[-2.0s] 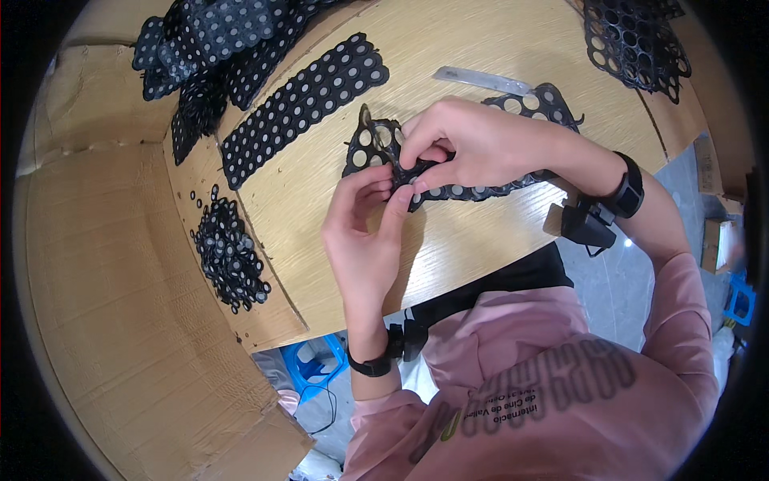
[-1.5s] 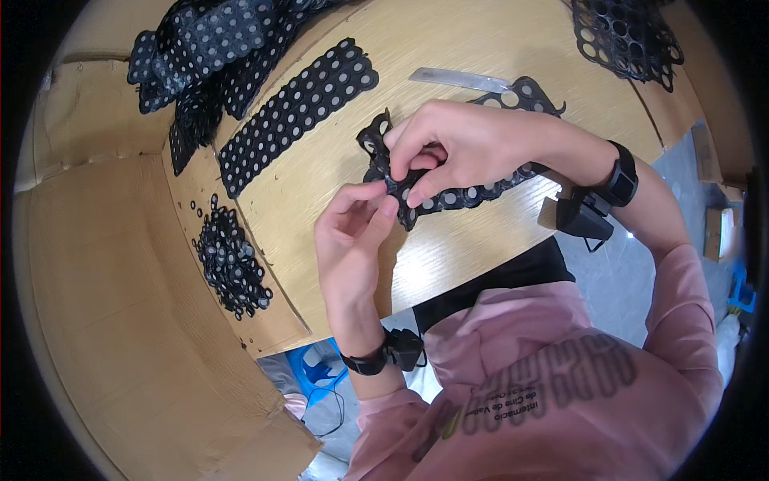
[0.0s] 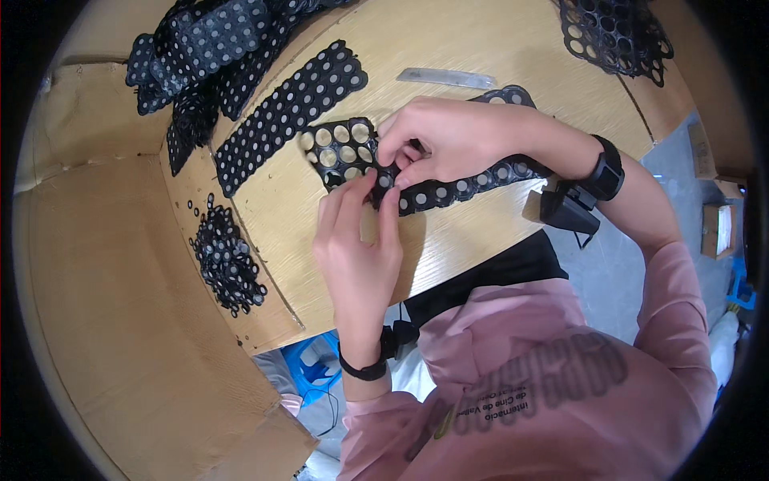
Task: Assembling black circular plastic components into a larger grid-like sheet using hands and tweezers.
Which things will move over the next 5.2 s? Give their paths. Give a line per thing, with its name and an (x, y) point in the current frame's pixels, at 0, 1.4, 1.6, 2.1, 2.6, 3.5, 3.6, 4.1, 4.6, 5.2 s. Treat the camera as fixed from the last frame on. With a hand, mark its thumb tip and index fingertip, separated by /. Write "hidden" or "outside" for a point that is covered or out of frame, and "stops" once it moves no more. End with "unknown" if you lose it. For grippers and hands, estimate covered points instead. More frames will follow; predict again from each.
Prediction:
black perforated rubber sheet: (421, 162) (411, 160) (412, 156) (406, 151) (400, 154) (392, 160) (392, 153) (389, 152) (388, 143) (399, 147)
small black ring: (386, 180) (223, 228) hidden hidden hidden hidden hidden hidden hidden hidden
small black ring: hidden hidden hidden hidden (374, 170) (333, 192) (296, 201) (203, 265) hidden hidden
left hand: (389, 194)/(369, 177) (227, 238)/(218, 228) (376, 188)/(370, 166) (362, 175)/(347, 161) (375, 181)/(357, 166) (324, 195)/(327, 188) (291, 206)/(295, 199) (207, 263)/(205, 265) (379, 177)/(367, 162) (385, 175)/(371, 165)
right hand: (408, 184)/(402, 172) (401, 177)/(374, 157) (401, 173)/(370, 149) (392, 163)/(362, 135) (392, 182)/(391, 167) (398, 181)/(396, 166) (402, 174)/(405, 158) (402, 171)/(415, 147) (392, 155)/(382, 131) (388, 159)/(381, 137)

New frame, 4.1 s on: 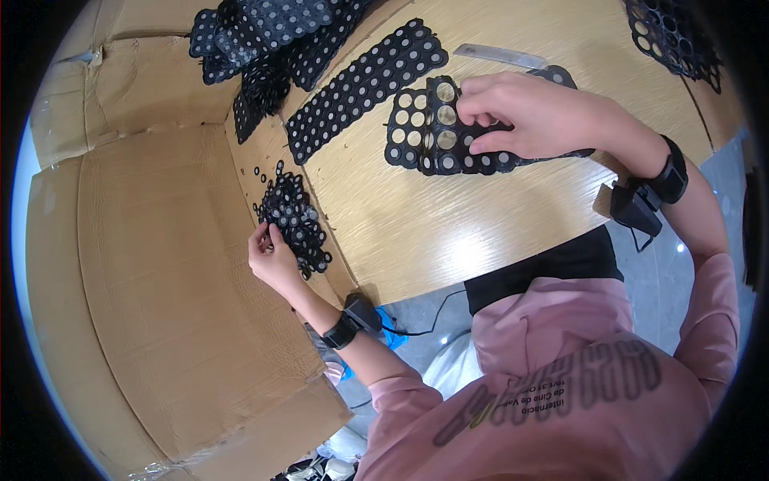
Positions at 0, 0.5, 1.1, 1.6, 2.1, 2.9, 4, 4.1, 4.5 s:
small black ring: hidden hidden hidden (453, 149) (286, 194) hidden hidden hidden hidden
small black ring: hidden hidden hidden hidden hidden hidden (401, 159) (319, 180) (266, 209)
left hand: (270, 227)/(267, 229) (458, 153)/(447, 137) (464, 151)/(450, 141) (446, 154)/(450, 148) (286, 198)/(283, 194) (470, 145)/(461, 130) (388, 162)/(387, 157) (312, 184)/(310, 178) (268, 212)/(265, 212)
right hand: (480, 149)/(494, 127) (471, 132)/(462, 109) (469, 136)/(463, 113) (476, 144)/(480, 116) (475, 124)/(463, 106) (482, 130)/(443, 100) (487, 139)/(451, 116) (487, 132)/(451, 106) (482, 128)/(437, 101)

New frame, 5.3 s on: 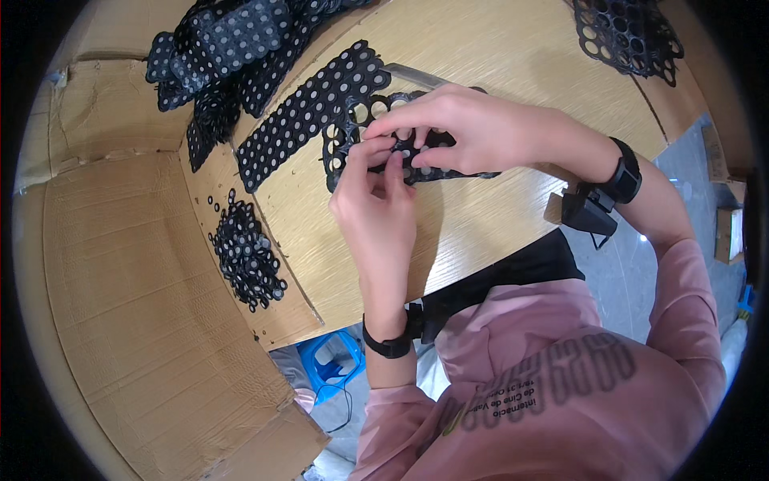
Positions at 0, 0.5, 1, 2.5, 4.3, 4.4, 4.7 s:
black perforated rubber sheet: (408, 139) (398, 140) (399, 142) (386, 131) (392, 147) (391, 149) (399, 149)
left hand: (400, 158)/(393, 147) (365, 156)/(356, 145) (399, 167)/(385, 148) (282, 215)/(272, 209) (228, 247)/(223, 249) (226, 246)/(221, 248) (412, 173)/(396, 154)
right hand: (420, 160)/(375, 136) (410, 132)/(396, 114) (410, 167)/(421, 165) (412, 134)/(406, 117) (447, 139)/(413, 132) (447, 141)/(410, 133) (433, 151)/(379, 140)

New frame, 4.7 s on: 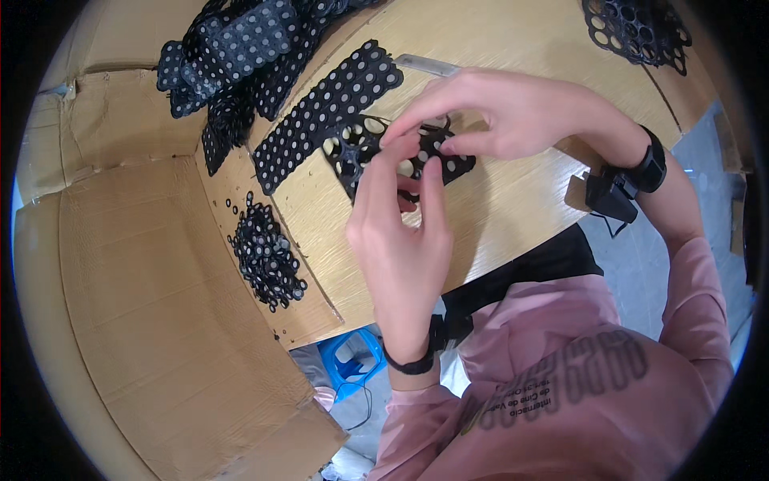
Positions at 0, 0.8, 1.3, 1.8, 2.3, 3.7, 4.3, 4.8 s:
black perforated rubber sheet: (415, 147) (400, 134) (408, 145) (405, 148) (407, 150) (396, 130) (403, 137) (403, 138)
left hand: (429, 170)/(412, 152) (398, 161)/(383, 145) (421, 164)/(398, 143) (415, 173)/(410, 159) (393, 171)/(394, 162) (397, 161)/(384, 145) (412, 160)/(399, 149) (390, 162)/(387, 149)
right hand: (449, 148)/(394, 138) (421, 142)/(426, 134) (430, 160)/(429, 155) (443, 169)/(438, 159) (453, 164)/(450, 156) (428, 121)/(402, 102) (431, 146)/(398, 119) (437, 142)/(403, 107)

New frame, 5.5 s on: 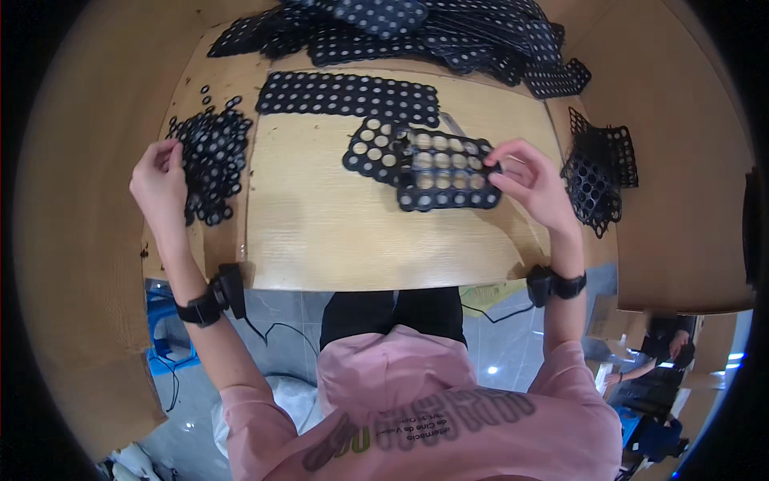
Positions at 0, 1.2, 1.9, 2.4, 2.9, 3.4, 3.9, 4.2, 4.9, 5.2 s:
black perforated rubber sheet: (427, 166) (465, 184) (431, 217) (429, 211) (425, 213) (426, 212) (432, 215) stops
metal blade: (454, 125) (458, 115) (437, 216) (413, 258) (401, 256) (393, 256) (408, 251) (427, 255) (426, 265) (424, 264)
left hand: (176, 146)/(173, 143) (398, 175)/(381, 157) (365, 226)/(365, 234) (352, 246)/(347, 247) (348, 247)/(340, 241) (354, 246)/(349, 248) (352, 243)/(346, 243) (365, 246)/(359, 239) stops
right hand: (494, 181)/(493, 158) (454, 126)/(468, 117) (420, 199)/(405, 208) (389, 255)/(395, 258) (392, 255)/(416, 263) (388, 257)/(409, 262) (405, 250)/(426, 262) (405, 243)/(409, 257) (401, 253)/(414, 262) (399, 250)/(420, 257)

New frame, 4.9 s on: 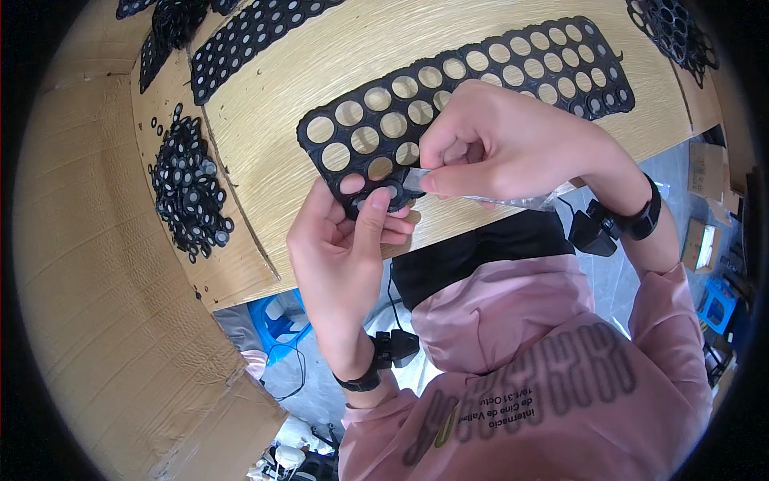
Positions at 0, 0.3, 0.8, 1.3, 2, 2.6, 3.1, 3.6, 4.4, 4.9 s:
black perforated rubber sheet: (463, 102) (465, 100) (474, 99) (472, 104) (470, 99) (477, 95) stops
metal blade: (481, 194) (477, 193) (479, 198) (504, 181) (494, 183) (501, 182) (517, 176) (525, 175) (517, 175) (513, 176)
left hand: (381, 190)/(370, 178) (383, 188)/(374, 180) (379, 190)/(373, 187) (402, 183)/(395, 174) (405, 180)/(393, 167) (394, 181)/(387, 177) (426, 183)/(396, 158) (420, 161)/(418, 160) (415, 164)/(412, 156) (431, 163)/(423, 155)
right hand: (437, 186)/(462, 190) (432, 183)/(469, 180) (442, 187)/(468, 183) (460, 176)/(487, 180) (450, 172)/(486, 174) (462, 173)/(490, 178) (477, 165)/(497, 171) (481, 167)/(504, 171) (473, 164)/(493, 174) (474, 158)/(509, 165)

